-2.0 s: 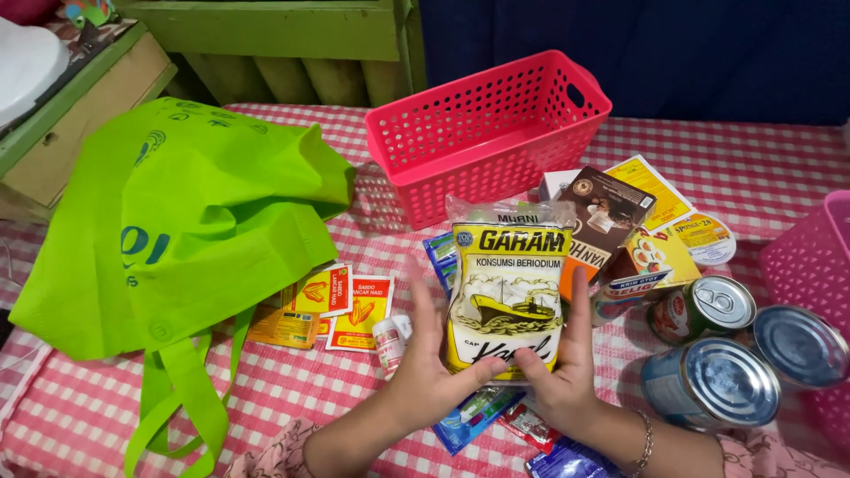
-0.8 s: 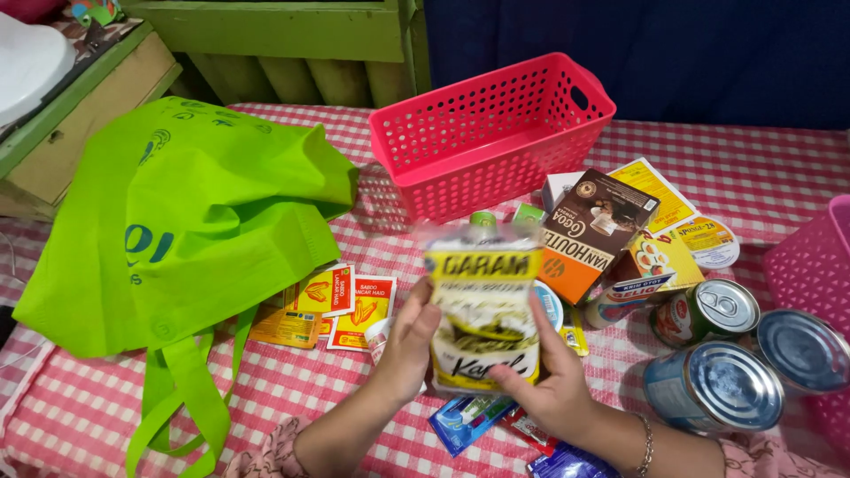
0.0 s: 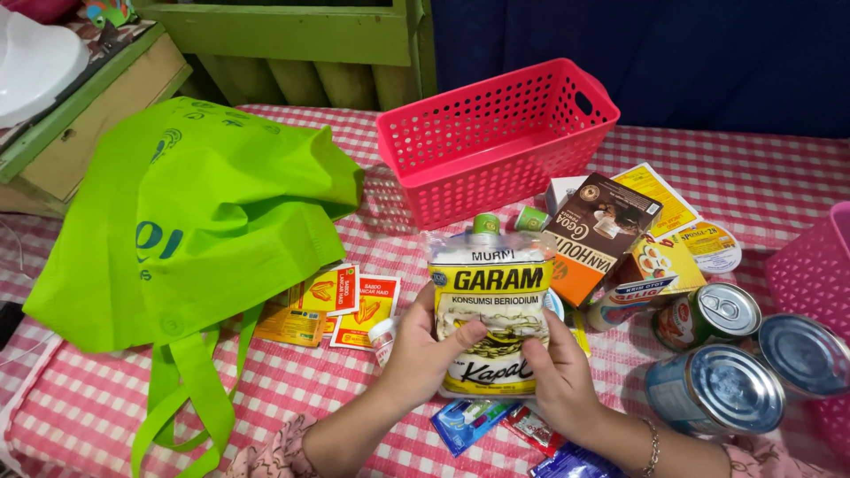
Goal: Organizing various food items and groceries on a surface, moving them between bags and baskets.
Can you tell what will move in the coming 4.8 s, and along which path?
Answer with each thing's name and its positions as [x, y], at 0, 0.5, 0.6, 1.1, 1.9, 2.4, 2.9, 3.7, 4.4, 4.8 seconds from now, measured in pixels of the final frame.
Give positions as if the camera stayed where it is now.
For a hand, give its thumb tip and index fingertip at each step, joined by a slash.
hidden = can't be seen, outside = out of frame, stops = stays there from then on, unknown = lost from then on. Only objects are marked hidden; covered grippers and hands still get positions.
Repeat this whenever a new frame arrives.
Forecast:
yellow and white Garam salt bag: [489, 316] [508, 294] [511, 293] [512, 295] [475, 267] [542, 285] [501, 306] [491, 286] [495, 293] [496, 293]
left hand: [481, 324]/[474, 293] [506, 370]/[479, 273] [504, 364]/[449, 256] [509, 369]/[461, 260] [476, 337]/[428, 251] [463, 435]/[496, 292] [474, 332]/[481, 302] [485, 357]/[445, 253] [486, 345]/[426, 263] [487, 346]/[442, 263]
right hand: [527, 343]/[517, 306] [534, 349]/[556, 282] [526, 359]/[580, 275] [524, 353]/[567, 279] [497, 379]/[549, 297] [518, 387]/[594, 283] [584, 328]/[494, 319] [527, 348]/[555, 281] [526, 349]/[573, 278] [522, 352]/[555, 283]

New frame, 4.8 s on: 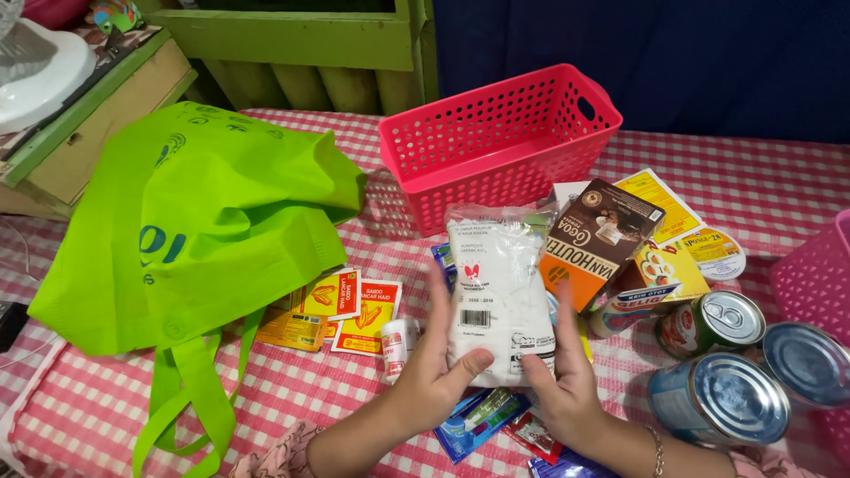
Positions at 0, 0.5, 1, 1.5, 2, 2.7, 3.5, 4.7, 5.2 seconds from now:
yellow and white Garam salt bag: [499, 297] [498, 297] [496, 300] [497, 300] [482, 305] [495, 305] [484, 320] [519, 299] [516, 303]
left hand: [491, 350]/[446, 267] [485, 353]/[435, 272] [492, 363]/[490, 298] [488, 366]/[407, 266] [469, 319]/[469, 284] [492, 342]/[481, 292] [494, 350]/[473, 299] [506, 362]/[498, 295] [503, 368]/[484, 284]
right hand: [525, 357]/[559, 288] [527, 360]/[554, 299] [527, 367]/[525, 317] [519, 375]/[571, 297] [514, 362]/[525, 299] [508, 357]/[509, 314] [499, 374]/[513, 304] [521, 365]/[541, 304] [523, 363]/[537, 310]

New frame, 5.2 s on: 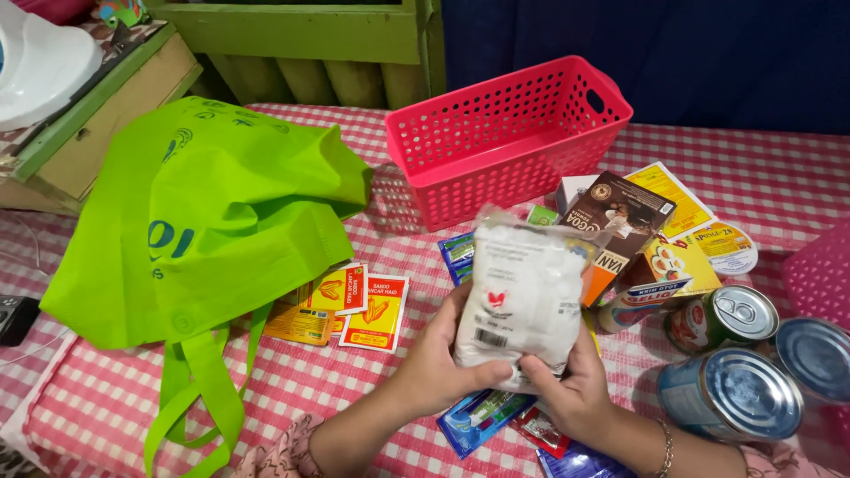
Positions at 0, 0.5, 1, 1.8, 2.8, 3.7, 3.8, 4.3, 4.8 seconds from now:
yellow and white Garam salt bag: [522, 300] [514, 308] [490, 321] [483, 289] [459, 307] [521, 290] [523, 297] [505, 303] [490, 317]
left hand: [509, 366]/[490, 281] [504, 346]/[495, 299] [484, 324]/[480, 300] [399, 277]/[462, 264] [404, 294]/[491, 292] [470, 356]/[501, 293] [482, 334]/[480, 273] [503, 354]/[491, 296] [479, 319]/[488, 307]
right hand: [529, 360]/[543, 307] [533, 361]/[566, 291] [519, 374]/[544, 297] [504, 374]/[540, 290] [473, 404]/[466, 356] [521, 366]/[569, 286] [532, 369]/[573, 292] [521, 373]/[550, 297] [509, 390]/[537, 306]

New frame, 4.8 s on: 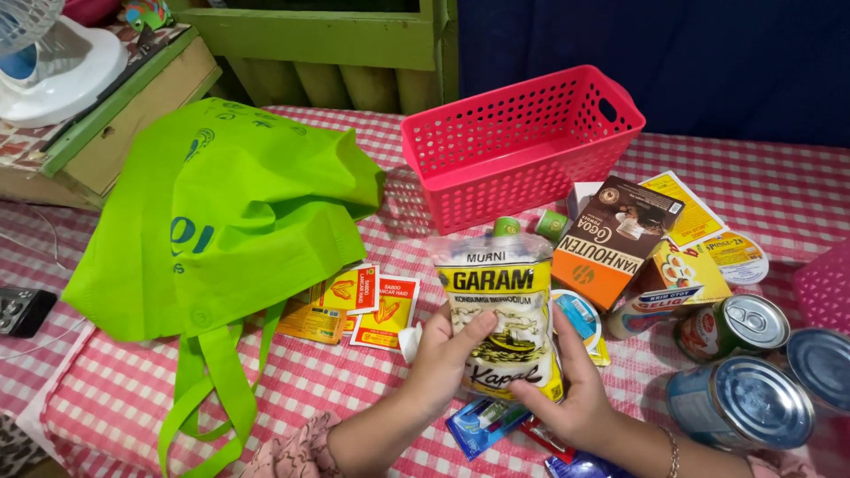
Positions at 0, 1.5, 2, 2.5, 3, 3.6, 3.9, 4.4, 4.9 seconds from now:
yellow and white Garam salt bag: [501, 316] [557, 339] outside outside outside outside outside outside outside
left hand: [491, 318]/[499, 306] [552, 402]/[540, 330] [516, 384]/[518, 359] outside outside outside outside outside outside
right hand: [518, 389]/[547, 307] [556, 366]/[550, 305] outside outside outside outside outside outside outside

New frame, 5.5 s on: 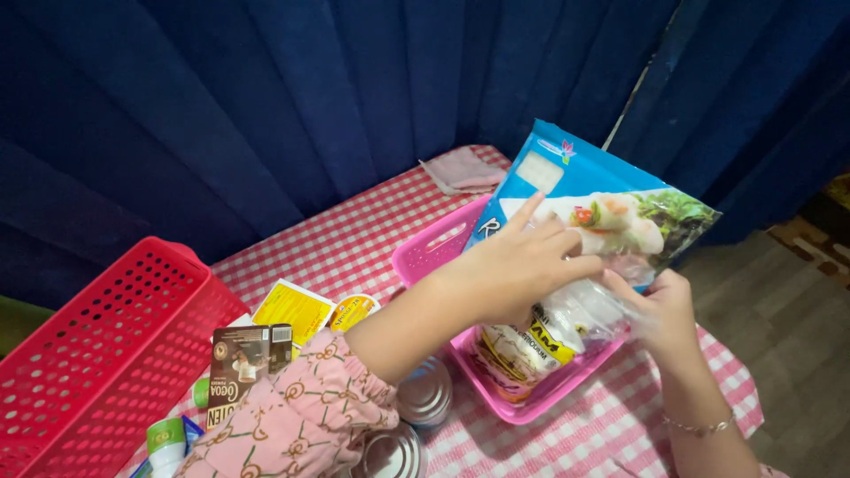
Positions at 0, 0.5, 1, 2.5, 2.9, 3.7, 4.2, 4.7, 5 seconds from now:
yellow and white Garam salt bag: [525, 351] [525, 351] [537, 325] [428, 429] [428, 429] [428, 429] [428, 429] hidden hidden
Van Houten cocoa box: [244, 372] [244, 372] [244, 372] [244, 372] [244, 372] [244, 372] [252, 381] outside outside
clear and white BluTop packet: [587, 308] [614, 298] [600, 267] hidden hidden hidden hidden hidden hidden
left hand: [522, 312]/[597, 275] [533, 307]/[629, 254] [517, 369]/[508, 286] outside/[113, 468] outside outside outside/[158, 424] outside outside
right hand: [615, 275]/[623, 256] [667, 299]/[652, 297] [605, 324]/[630, 293] unknown

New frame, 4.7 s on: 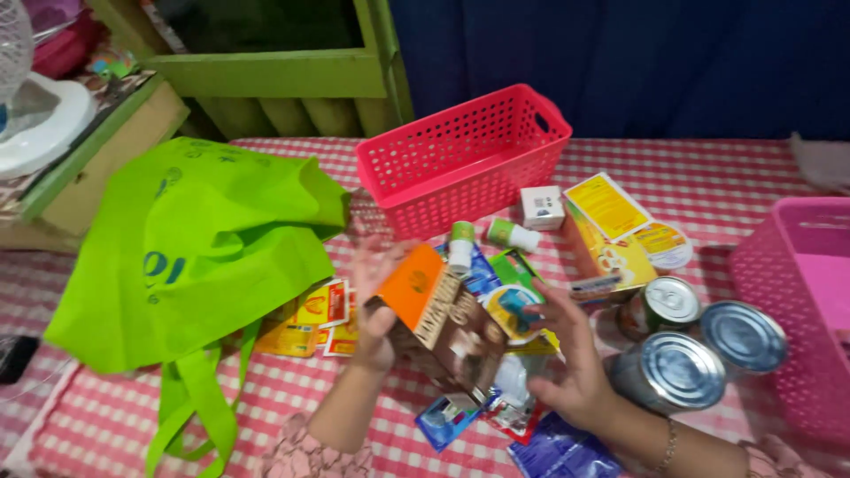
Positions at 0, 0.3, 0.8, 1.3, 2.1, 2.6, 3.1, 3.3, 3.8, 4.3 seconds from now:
Van Houten cocoa box: [438, 323] [471, 298] [471, 281] [475, 286] [491, 275] stops
left hand: [401, 316]/[376, 234] [428, 306]/[417, 256] [453, 319]/[423, 258] [462, 339]/[400, 282] [478, 350]/[443, 290] [477, 348]/[438, 282] [478, 350]/[424, 274] [478, 345]/[421, 272] [476, 346]/[413, 273] [476, 349]/[438, 288]
right hand: [524, 383]/[549, 296] [506, 381]/[528, 304] [517, 357]/[551, 283] [528, 351]/[566, 283] [534, 347]/[551, 304] [528, 344]/[552, 287] [532, 345]/[559, 285] [531, 345]/[552, 289] [529, 344]/[556, 284] [528, 350]/[541, 304]

